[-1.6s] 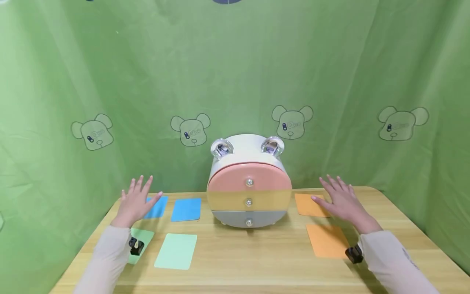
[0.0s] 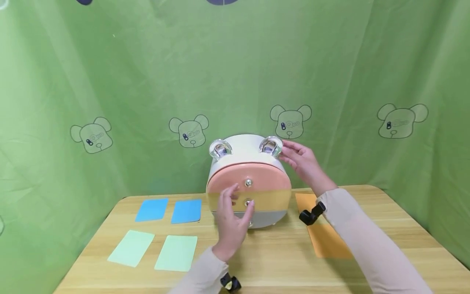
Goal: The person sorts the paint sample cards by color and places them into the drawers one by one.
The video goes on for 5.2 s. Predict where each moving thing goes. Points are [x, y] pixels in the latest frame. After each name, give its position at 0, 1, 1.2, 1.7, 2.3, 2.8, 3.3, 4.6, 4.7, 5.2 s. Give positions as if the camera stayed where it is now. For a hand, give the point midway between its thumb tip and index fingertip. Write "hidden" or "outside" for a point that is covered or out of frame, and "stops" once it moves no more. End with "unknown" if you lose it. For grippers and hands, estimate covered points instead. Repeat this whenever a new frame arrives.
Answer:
pink drawer: [248, 178] [248, 177] [249, 179] [251, 189] [253, 202] [254, 210] stops
left hand: [257, 191] [262, 180] [262, 183] [264, 196] [271, 214] [270, 227] [266, 227] [159, 200] [153, 200] [151, 204]

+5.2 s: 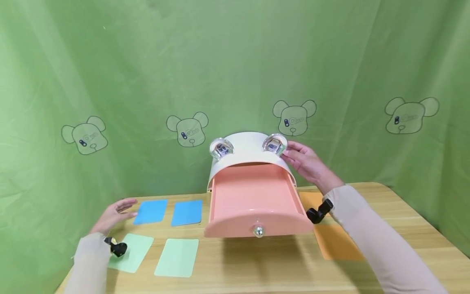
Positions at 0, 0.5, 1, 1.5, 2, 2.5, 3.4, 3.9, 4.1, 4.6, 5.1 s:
blue paint sample card: [151, 212] [151, 212] [150, 211] [153, 212] [154, 213] [154, 213] [153, 202] [175, 181] [190, 180] [230, 190] [244, 195]
left hand: [149, 206] [153, 208] [157, 209] [155, 211] [157, 213] [158, 215] [156, 205] [173, 187] [187, 185] [225, 191] [238, 195]

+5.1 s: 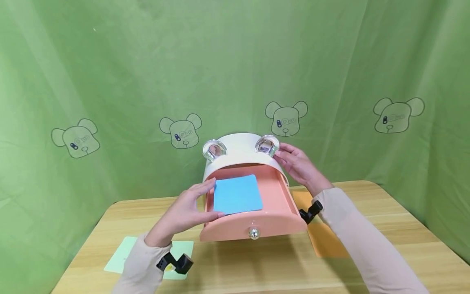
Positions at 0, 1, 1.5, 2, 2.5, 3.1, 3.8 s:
left hand: [231, 196] [178, 203] [181, 209] [182, 212] stops

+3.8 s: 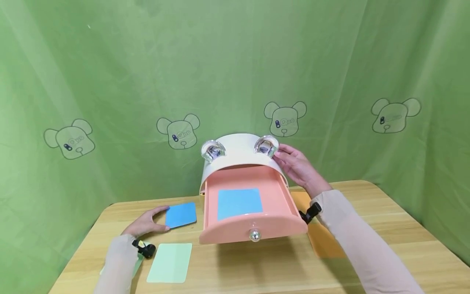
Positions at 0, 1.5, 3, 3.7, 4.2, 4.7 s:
pink drawer: [251, 216] [251, 216] [251, 216] [252, 217] [245, 197] [243, 180]
blue paint sample card: [181, 215] [204, 190] [241, 204] [241, 204] [241, 204] hidden
left hand: [182, 215] [197, 194] [252, 241] [268, 238] [261, 208] [258, 187]

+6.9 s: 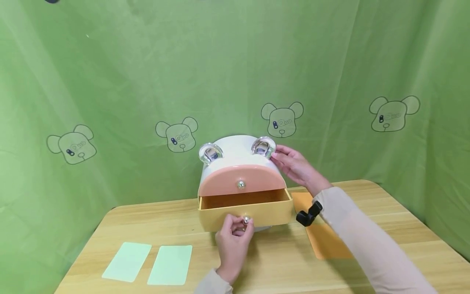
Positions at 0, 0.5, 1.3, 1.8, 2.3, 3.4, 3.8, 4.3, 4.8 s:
yellow drawer: [246, 212] [248, 221] [250, 231] [247, 234] [250, 234] stops
left hand: [261, 220] [263, 235] [267, 253] [261, 258] [266, 260] [242, 267] [174, 242] [134, 247] [127, 257]

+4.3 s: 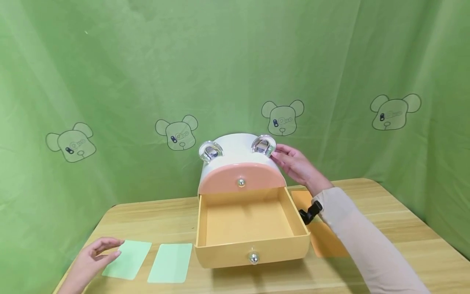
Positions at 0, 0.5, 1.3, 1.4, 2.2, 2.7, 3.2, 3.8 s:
left hand: [134, 245] [127, 256] [130, 250] [130, 250] [133, 252] [139, 253] stops

